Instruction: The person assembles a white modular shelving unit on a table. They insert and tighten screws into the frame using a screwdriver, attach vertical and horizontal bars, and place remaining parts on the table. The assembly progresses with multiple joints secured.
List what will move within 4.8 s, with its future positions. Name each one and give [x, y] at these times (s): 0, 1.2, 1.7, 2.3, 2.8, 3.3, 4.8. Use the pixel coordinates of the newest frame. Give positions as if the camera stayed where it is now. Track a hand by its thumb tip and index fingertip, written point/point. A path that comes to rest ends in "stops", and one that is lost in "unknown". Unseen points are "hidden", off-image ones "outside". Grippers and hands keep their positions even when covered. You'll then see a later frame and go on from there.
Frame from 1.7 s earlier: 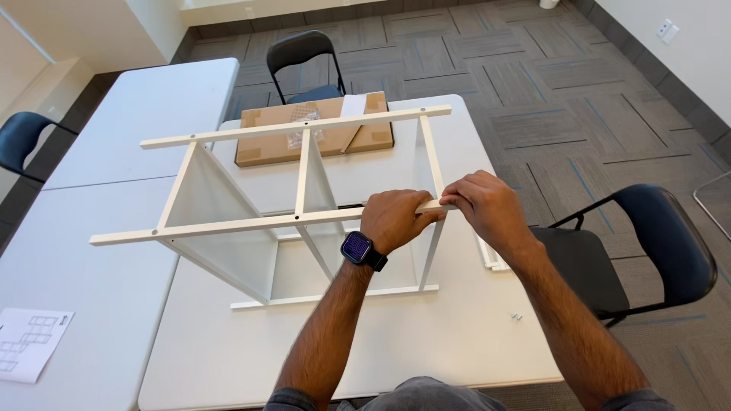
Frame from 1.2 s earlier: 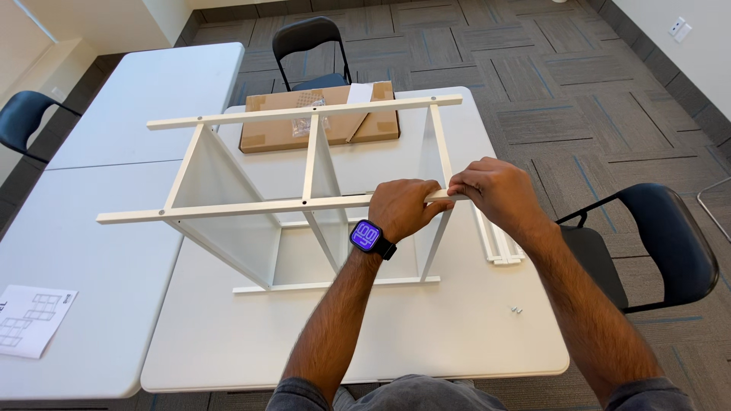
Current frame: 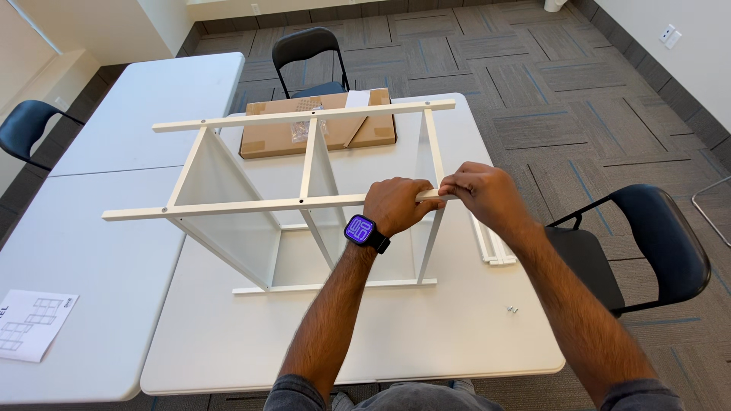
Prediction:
small metal hex key: hidden [452, 182] [450, 185] [448, 185] [447, 184] [437, 176] [454, 187]
left hand: [444, 201]/[430, 198] [444, 203]/[428, 196] [449, 204]/[428, 201] [451, 204]/[428, 201] [451, 204]/[428, 200] [449, 201]/[425, 179] [445, 205]/[444, 174]
right hand: [443, 187]/[444, 186] [457, 171]/[450, 177] [456, 166]/[450, 173] [462, 161]/[450, 178] [446, 158]/[443, 179] [431, 160]/[432, 182] [462, 197]/[461, 201]

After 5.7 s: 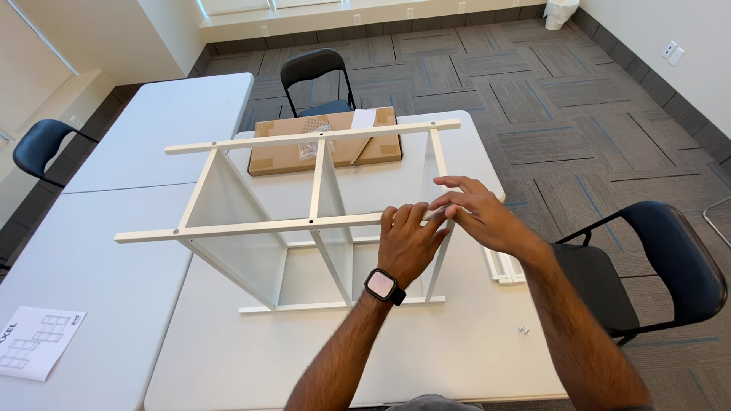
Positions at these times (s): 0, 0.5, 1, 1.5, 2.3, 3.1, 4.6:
small metal hex key: [437, 211] [464, 198] [457, 198] [449, 197] [434, 194] [437, 214] [436, 193]
right hand: [442, 207]/[430, 210] [470, 189]/[473, 204] [441, 208]/[433, 230] [450, 187]/[450, 200] [445, 193]/[437, 200] [439, 202]/[430, 216] [438, 199]/[442, 203]

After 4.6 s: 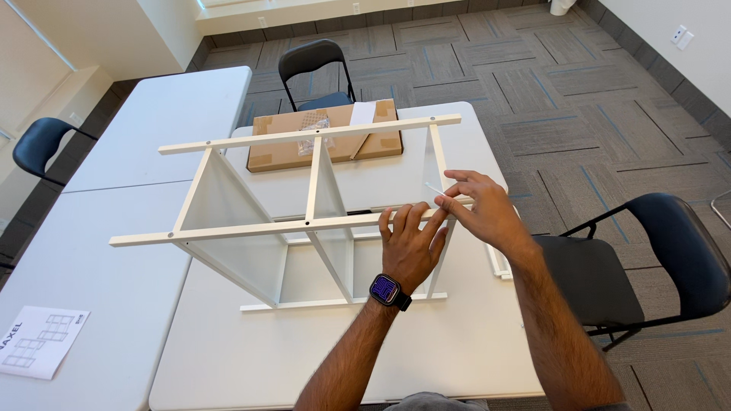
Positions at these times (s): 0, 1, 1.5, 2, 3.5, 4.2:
small metal hex key: [435, 191] [448, 205] [442, 205] [454, 192] [526, 299] [564, 331]
left hand: [444, 229]/[445, 208] [444, 228]/[446, 208] [444, 228]/[445, 207] [443, 230]/[447, 205] [525, 301]/[527, 296] [519, 313]/[518, 311]
right hand: [437, 197]/[442, 201] [453, 203]/[453, 203] [450, 206]/[451, 203] [461, 198]/[464, 192] [528, 307]/[528, 304] [566, 334]/[563, 334]

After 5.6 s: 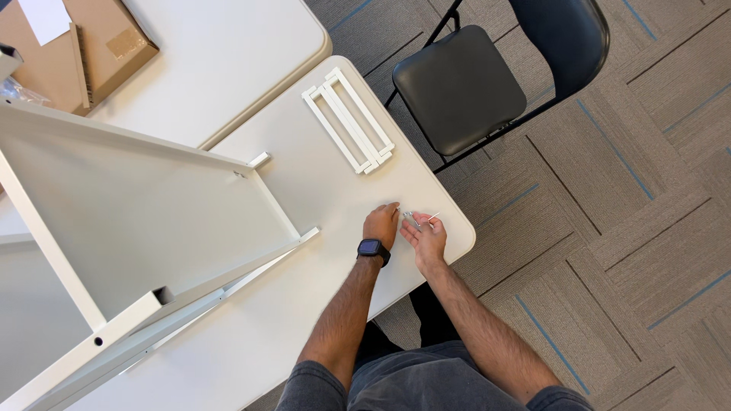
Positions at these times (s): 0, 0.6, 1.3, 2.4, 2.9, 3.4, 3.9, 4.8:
small metal hex key: [429, 218] [426, 219] [426, 219] [428, 197] [432, 204] [403, 215] [338, 260] outside
small silver screw: hidden [404, 214] [407, 213] [413, 193] [404, 194] [379, 229] hidden hidden
left hand: [397, 212]/[399, 204] [401, 212]/[404, 205] [401, 213]/[409, 212] [408, 190]/[416, 190] [405, 196]/[408, 188] [387, 229]/[390, 221] [310, 300]/[311, 294] outside
right hand: [425, 217]/[422, 214] [421, 216]/[421, 213] [421, 216]/[421, 213] [427, 194]/[426, 191] [428, 202]/[427, 198] [396, 216]/[395, 218] [323, 269]/[324, 264] outside

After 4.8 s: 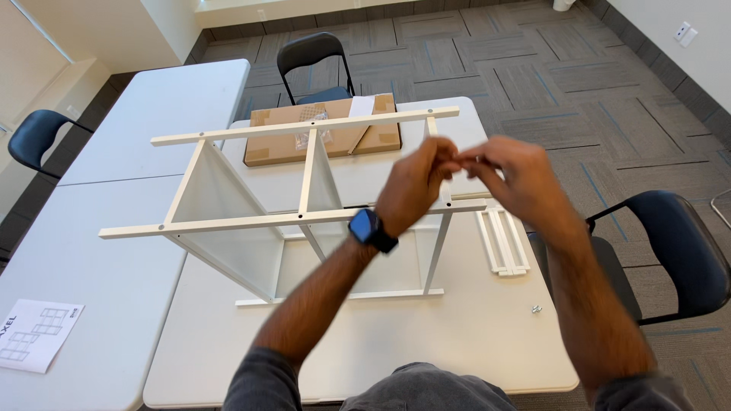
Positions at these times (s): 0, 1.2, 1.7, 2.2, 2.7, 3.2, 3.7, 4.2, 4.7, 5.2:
small metal hex key: [466, 160] [431, 94] [435, 95] [438, 96] [437, 96] [435, 96] [438, 91] [433, 84] [429, 87] [442, 83]
left hand: [458, 165]/[455, 155] [423, 111]/[429, 100] [420, 111]/[431, 98] [415, 110]/[428, 98] [415, 111]/[429, 98] [414, 111]/[429, 97] [413, 118]/[434, 97] [415, 121]/[435, 97] [414, 127]/[430, 103] [414, 124]/[434, 95]
right hand: [463, 165]/[459, 159] [436, 93]/[435, 96] [433, 97]/[434, 98] [440, 101]/[440, 105] [447, 108]/[444, 109] [443, 98]/[439, 105] [443, 91]/[443, 97] [428, 84]/[429, 85] [432, 81]/[420, 90] [450, 77]/[442, 67]

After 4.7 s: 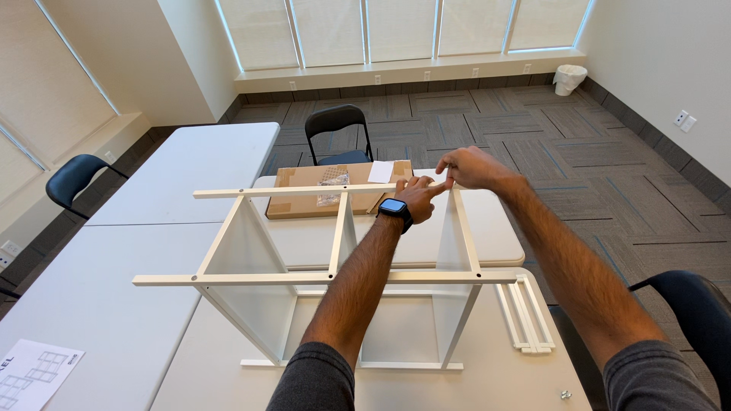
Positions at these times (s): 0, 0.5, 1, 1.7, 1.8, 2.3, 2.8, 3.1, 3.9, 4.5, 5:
small metal hex key: [449, 174] [460, 168] [450, 176] [441, 167] [446, 177] [460, 171] [457, 177] [459, 170] [463, 173] [437, 171] [464, 176]
right hand: [453, 169]/[440, 176] [468, 164]/[460, 153] [439, 166]/[444, 182] [438, 158]/[445, 174] [436, 159]/[436, 179] [453, 152]/[464, 166] [449, 152]/[454, 184] [452, 152]/[463, 164] [461, 157]/[468, 179] [437, 161]/[442, 174] [462, 152]/[466, 180]

